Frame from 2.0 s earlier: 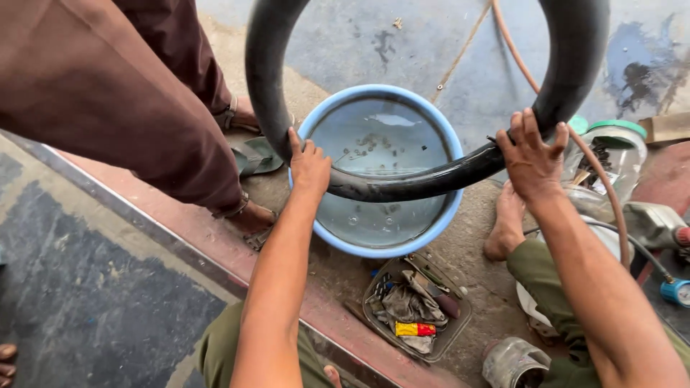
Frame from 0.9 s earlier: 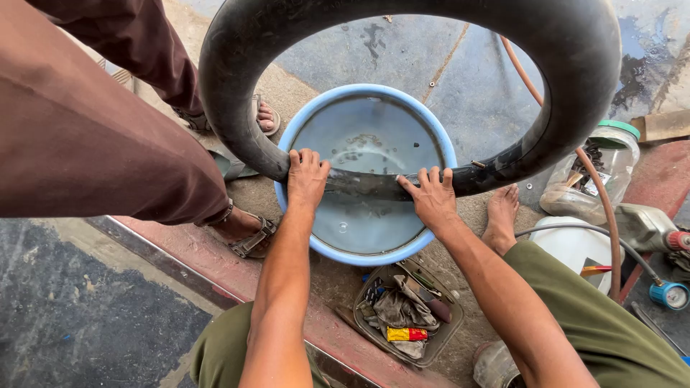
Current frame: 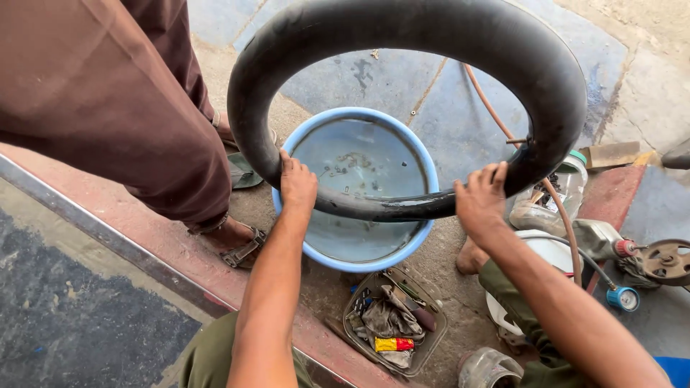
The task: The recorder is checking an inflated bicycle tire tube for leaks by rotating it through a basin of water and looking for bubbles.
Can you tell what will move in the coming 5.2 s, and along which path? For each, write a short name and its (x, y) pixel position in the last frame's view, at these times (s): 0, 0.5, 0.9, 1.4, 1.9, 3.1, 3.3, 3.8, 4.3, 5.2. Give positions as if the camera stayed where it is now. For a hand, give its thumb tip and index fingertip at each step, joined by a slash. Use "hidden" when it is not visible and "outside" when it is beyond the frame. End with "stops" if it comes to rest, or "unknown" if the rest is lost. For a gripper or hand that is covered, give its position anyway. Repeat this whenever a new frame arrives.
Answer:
black rubber inner tube: (383, 209) (363, 203) (359, 195) (360, 192) (373, 191) (360, 190) (359, 189) (365, 192) (395, 201) (359, 195)
left hand: (308, 181)/(304, 173) (307, 177)/(303, 171) (307, 179)/(305, 171) (308, 178)/(307, 170) (318, 197)/(315, 172) (308, 182)/(303, 174) (308, 182)/(305, 174) (313, 183)/(312, 177) (317, 198)/(313, 182) (310, 184)/(308, 181)
right hand: (467, 199)/(459, 182) (413, 209)/(403, 191) (414, 205)/(401, 187) (414, 202)/(400, 184) (444, 192)/(423, 178) (417, 195)/(399, 182) (414, 193)/(398, 180) (424, 193)/(403, 182) (510, 193)/(491, 171) (416, 202)/(397, 189)

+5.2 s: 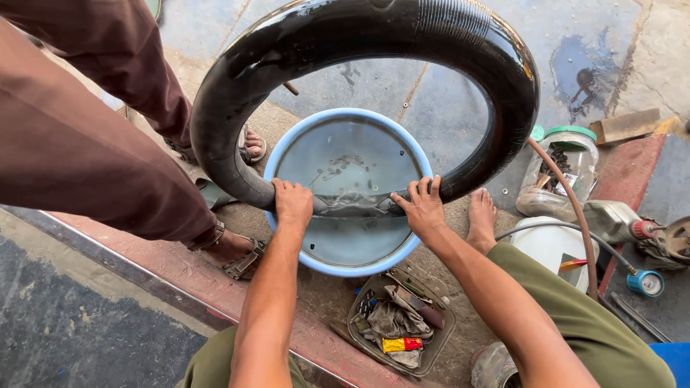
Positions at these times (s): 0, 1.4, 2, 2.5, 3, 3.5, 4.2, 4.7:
black rubber inner tube: (354, 205) (371, 211) (357, 211) (358, 207) (362, 209) (388, 208) (362, 205) (361, 204)
left hand: (303, 198)/(301, 195) (298, 200)/(297, 199) (301, 202)/(299, 198) (304, 200)/(302, 197) (308, 201)/(306, 198) (313, 208)/(315, 191) (314, 202)/(316, 195) (318, 203)/(317, 194)
right hand: (414, 207)/(394, 194) (459, 209)/(430, 197) (418, 209)/(398, 195) (416, 206)/(398, 193) (426, 206)/(403, 194) (505, 187)/(492, 163) (418, 198)/(400, 187) (410, 196)/(396, 184)

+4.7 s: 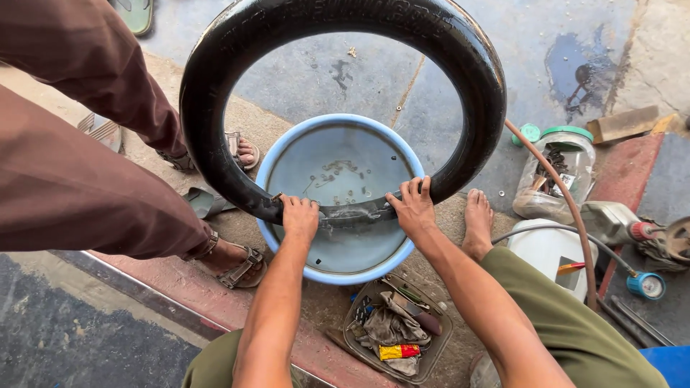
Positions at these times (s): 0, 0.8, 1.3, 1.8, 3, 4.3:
black rubber inner tube: (354, 213) (373, 207) (371, 206) (344, 208) (366, 222) (343, 223)
left hand: (310, 213)/(310, 204) (362, 207)/(363, 191) (344, 214)/(356, 191) (287, 200)/(292, 185) (306, 211)/(316, 198) (289, 213)/(294, 191)
right hand: (404, 205)/(389, 193) (401, 203)/(385, 185) (399, 207)/(389, 187) (404, 202)/(386, 190) (443, 194)/(418, 189) (401, 213)/(377, 206)

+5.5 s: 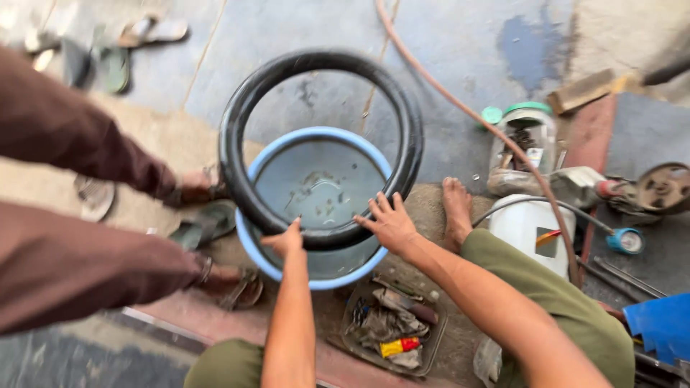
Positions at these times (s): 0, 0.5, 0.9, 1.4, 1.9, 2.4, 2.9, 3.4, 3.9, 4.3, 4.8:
black rubber inner tube: (329, 238) (314, 222) (320, 211) (351, 237) (354, 240) (343, 242) (368, 251) (367, 253) (373, 255) stops
orange air hose with brass nozzle: (501, 135) (501, 135) (513, 123) (529, 148) (476, 164) (412, 125) (474, 184) (473, 147) (474, 157) (473, 175) (478, 181)
left hand: (297, 218)/(263, 233) (287, 205)/(270, 213) (281, 181)/(246, 178) (301, 197)/(267, 186) (304, 193)/(267, 188) (319, 199)/(281, 189) (336, 201)/(302, 193) (333, 200)/(295, 195) stops
right hand: (378, 225)/(355, 215) (597, 272)/(548, 232) (570, 303)/(591, 295) (620, 286)/(621, 272) (450, 326)/(424, 291) (384, 269)/(367, 256) (359, 193)/(369, 191) (348, 198)/(359, 187) (343, 200)/(356, 193) (345, 201)/(358, 191) (349, 196)/(359, 186)

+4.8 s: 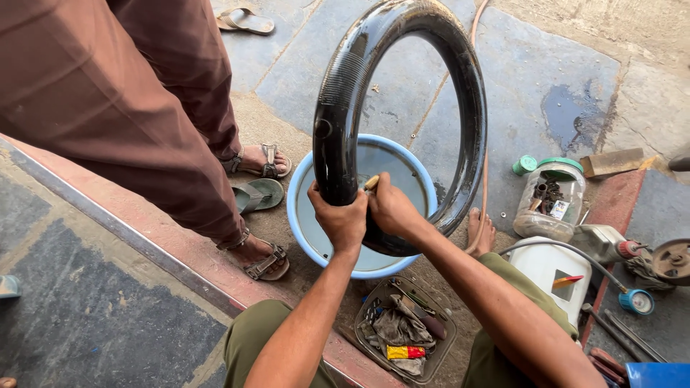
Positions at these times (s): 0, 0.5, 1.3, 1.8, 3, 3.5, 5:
black rubber inner tube: (383, 241) (373, 217) (396, 195) (391, 184) (408, 216) (384, 220) (381, 220)
orange air hose with brass nozzle: (485, 178) (509, 184) (477, 148) stops
left hand: (362, 190)/(327, 177) (342, 180)/(306, 170) (348, 187)/(331, 154) (400, 210)/(355, 156) (346, 195)/(339, 196) (359, 215)/(346, 195) (357, 233)/(359, 202)
right hand: (370, 192)/(380, 186) (404, 339)/(399, 331) (474, 178)/(458, 182) (485, 190)/(472, 189) (471, 181)/(492, 166) (426, 234)/(411, 205) (421, 218)/(397, 203)

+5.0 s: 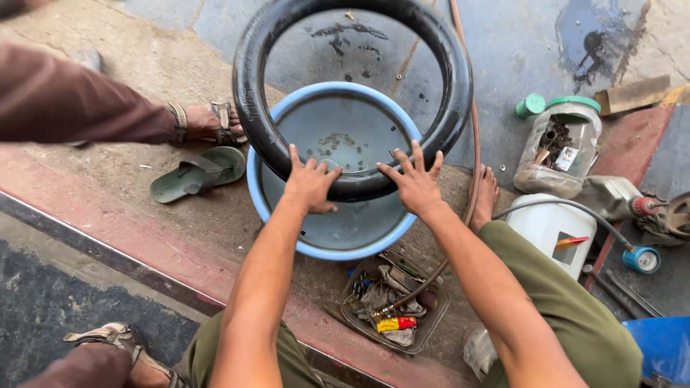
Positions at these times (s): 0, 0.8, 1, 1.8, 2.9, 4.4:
black rubber inner tube: (361, 186) (358, 172) (354, 178) (338, 172) (343, 165) (354, 189)
left hand: (335, 205)/(335, 166) (343, 203)/(332, 157) (333, 207)/(331, 158) (329, 191)/(331, 156) (328, 192)/(328, 155) (307, 204)/(315, 170)
right hand: (407, 180)/(380, 164) (351, 215)/(352, 211) (350, 215)/(350, 208) (348, 150)/(347, 149) (352, 181)/(352, 175) (414, 176)/(391, 157)

